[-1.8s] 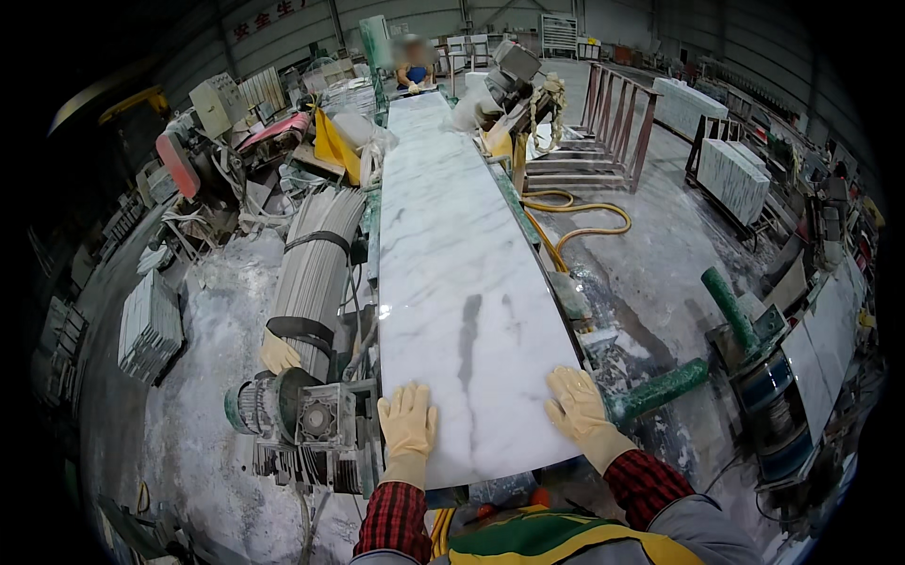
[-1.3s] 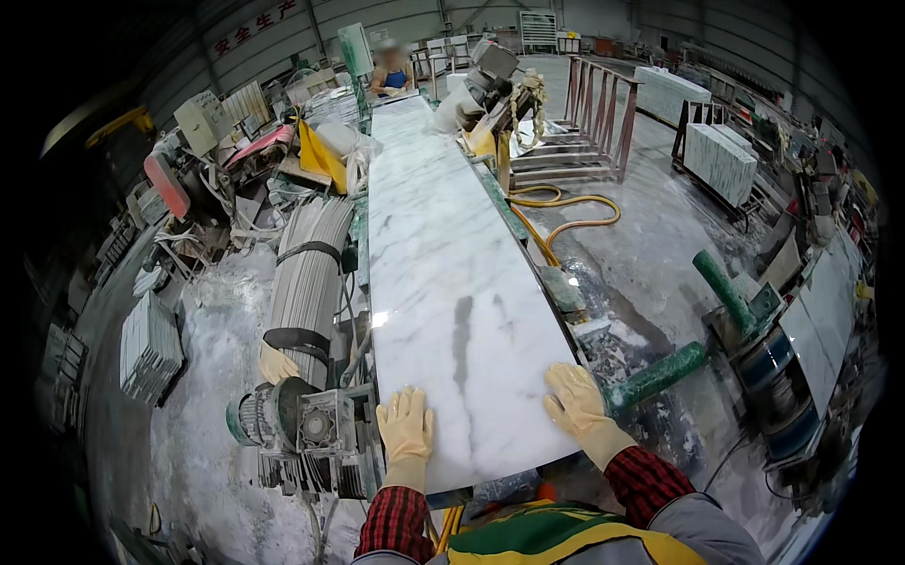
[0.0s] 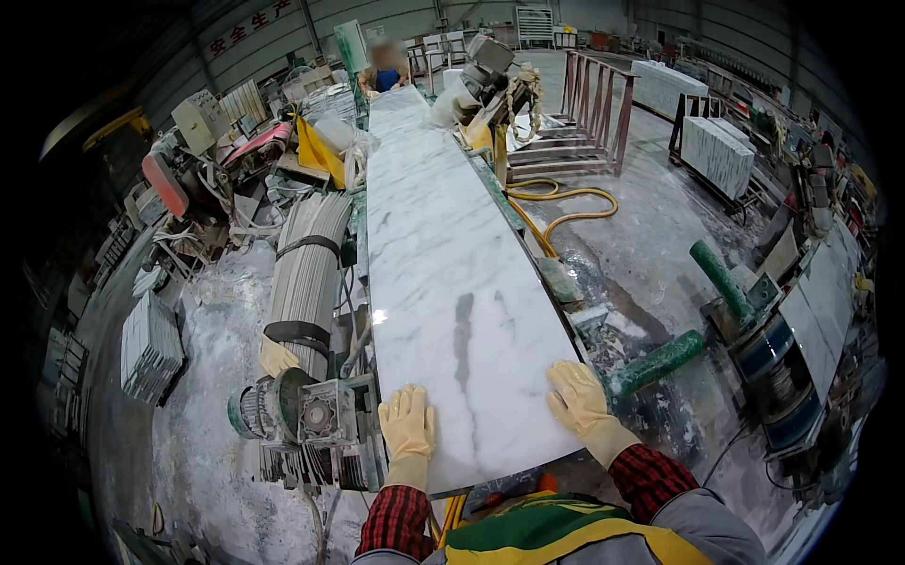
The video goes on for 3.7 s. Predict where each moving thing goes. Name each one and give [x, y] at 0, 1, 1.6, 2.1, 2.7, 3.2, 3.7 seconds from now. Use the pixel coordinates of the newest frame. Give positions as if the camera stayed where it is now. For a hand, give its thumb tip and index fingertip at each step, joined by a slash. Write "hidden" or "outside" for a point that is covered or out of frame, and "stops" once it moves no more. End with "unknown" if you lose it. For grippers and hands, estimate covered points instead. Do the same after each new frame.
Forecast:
white marble tile with a thick grey streak: [471, 367] [474, 374] [477, 377] [481, 388] [487, 396] [486, 399] [478, 402]
left hand: [430, 410]/[421, 390] [432, 419]/[422, 398] [435, 424]/[424, 404] [434, 428]/[424, 406] [423, 379]/[413, 357] [420, 371]/[412, 346] [428, 492]/[421, 467]
right hand: [553, 395]/[553, 373] [564, 412]/[562, 392] [597, 460]/[591, 444] [597, 459]/[581, 476] [587, 462]/[577, 475] [588, 473]/[585, 482] [569, 471]/[565, 479]

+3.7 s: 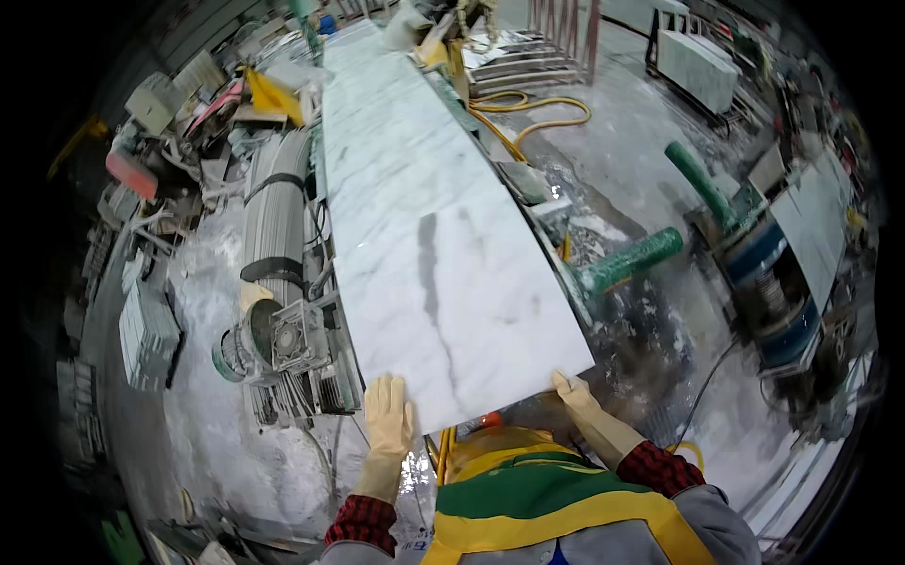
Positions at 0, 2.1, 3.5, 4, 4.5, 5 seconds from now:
white marble tile with a thick grey streak: [447, 307] [542, 276] [751, 310] [764, 296] [768, 288] [773, 287]
left hand: [406, 406]/[396, 380] [413, 192]/[389, 205] [718, 247]/[701, 252] [725, 242]/[710, 248] [734, 232]/[718, 238] [738, 232]/[721, 237]
right hand: [551, 376]/[550, 385] [590, 377]/[583, 375] [780, 365]/[772, 376] [772, 373]/[766, 375] [769, 370]/[768, 373] [778, 359]/[775, 364]

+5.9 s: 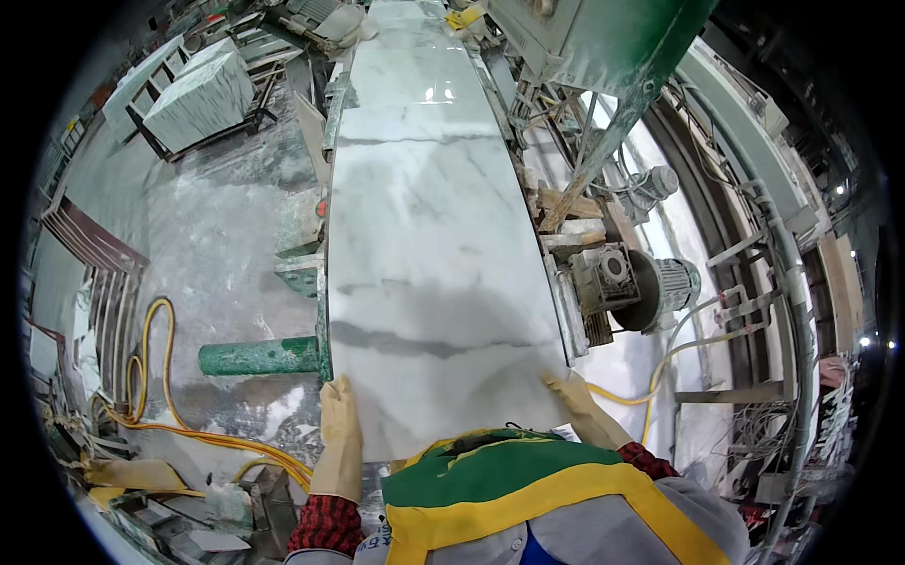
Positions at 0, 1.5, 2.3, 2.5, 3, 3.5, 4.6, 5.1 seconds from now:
white marble tile with a thick grey streak: [444, 336] [440, 318] [444, 310] [443, 310] [428, 309] [446, 298] [428, 300] [421, 301]
left hand: [343, 377]/[344, 387] [402, 318]/[389, 285] [399, 310]/[388, 278] [397, 310]/[388, 277] [390, 300]/[380, 271] [390, 302]/[384, 276] [294, 477]/[274, 465] outside
right hand: [546, 379]/[541, 370] [471, 251]/[488, 217] [468, 219]/[484, 188] [466, 216]/[481, 186] [446, 248]/[457, 215] [417, 400]/[405, 372] [384, 393]/[362, 374] [510, 340]/[501, 332]

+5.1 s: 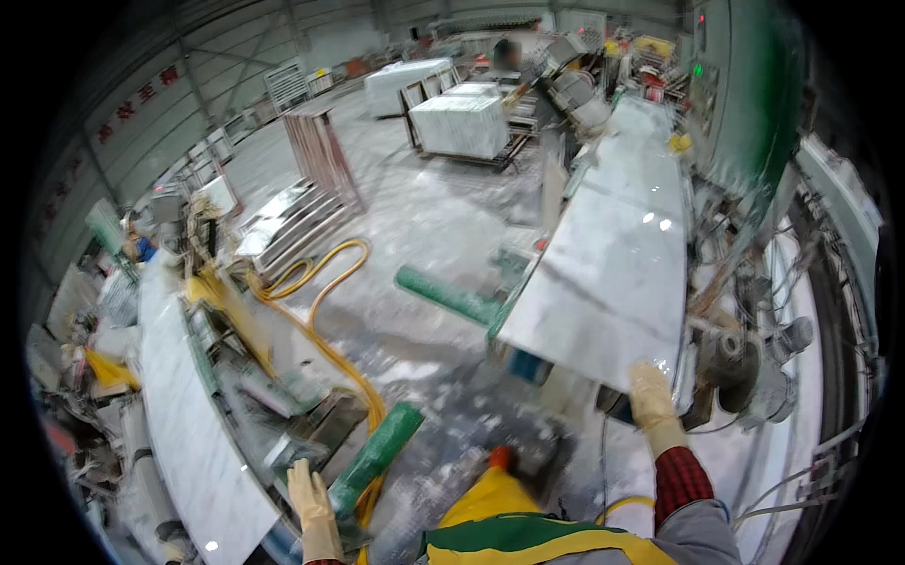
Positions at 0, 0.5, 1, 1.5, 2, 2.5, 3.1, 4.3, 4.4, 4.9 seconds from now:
white marble tile with fine grey veins: [205, 487] [205, 487] [222, 493] [214, 516] [218, 512] [217, 511] [223, 521] [239, 521] stops
left hand: [316, 478]/[303, 462] outside/[260, 560] [245, 558]/[231, 546] [237, 550]/[222, 537] [233, 550]/[220, 538] [234, 555]/[220, 541] [230, 551]/[218, 538] [223, 526]/[213, 515] stops
right hand: [636, 384]/[632, 376] [651, 434]/[659, 416] [525, 513]/[532, 498] [281, 529]/[266, 511] [252, 489]/[243, 467] [231, 457]/[223, 439] [244, 478]/[237, 459] [307, 544]/[295, 523] stops

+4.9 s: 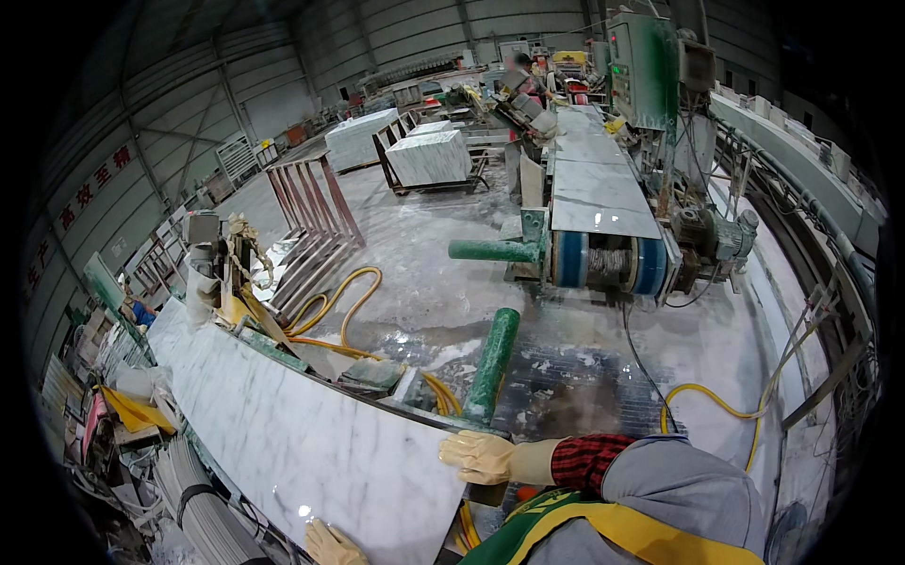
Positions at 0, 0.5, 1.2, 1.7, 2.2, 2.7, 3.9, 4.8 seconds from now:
white marble tile with fine grey veins: [375, 483] [378, 485] [380, 486] [384, 488] [387, 486] [391, 485] [398, 491] [404, 500]
left hand: [333, 528]/[317, 520] [337, 531]/[320, 524] [334, 535]/[319, 527] [336, 538]/[321, 530] [347, 537]/[328, 531] [352, 540]/[333, 534] [324, 524]/[307, 516] [328, 528]/[310, 519]
right hand: [460, 475]/[442, 458] [464, 476]/[447, 459] [473, 479]/[457, 464] [477, 479]/[461, 465] [475, 479]/[463, 463] [484, 479]/[471, 466] [490, 467]/[470, 449] [497, 465]/[479, 447]

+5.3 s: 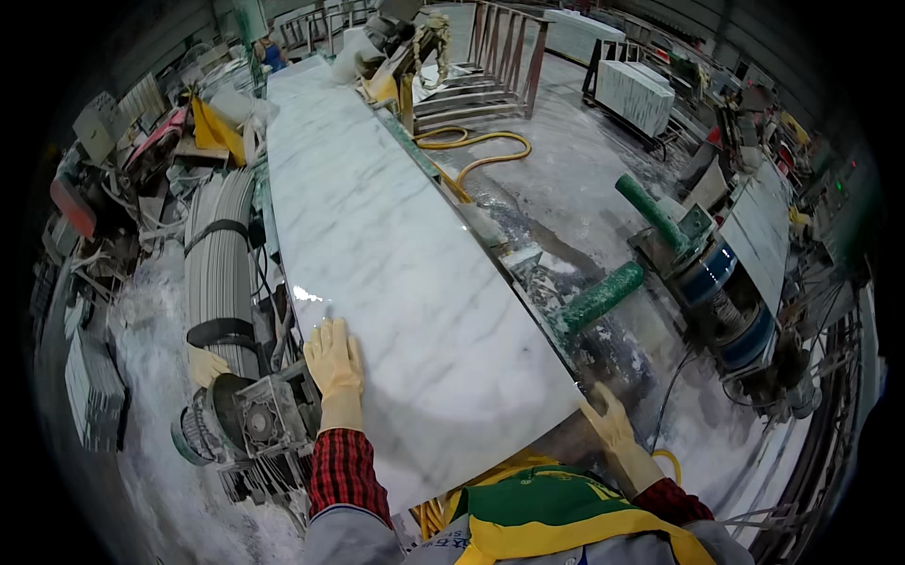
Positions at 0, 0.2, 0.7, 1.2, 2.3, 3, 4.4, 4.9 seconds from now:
white marble tile with fine grey veins: [438, 370] [439, 370] [430, 363] [435, 345] [712, 308] [702, 332] [721, 305] [725, 302]
left hand: [350, 339]/[337, 321] [353, 341]/[340, 322] [349, 322]/[334, 297] [339, 282]/[323, 285] [632, 269]/[607, 275] [669, 277]/[651, 284] [687, 257]/[671, 265] [705, 265]/[706, 247]
right hand: [577, 407]/[592, 382] [561, 429]/[555, 434] [520, 442]/[538, 458] [504, 419]/[491, 422] [753, 340]/[751, 334] [739, 361]/[738, 366] [735, 374]/[725, 391] [737, 370]/[739, 382]

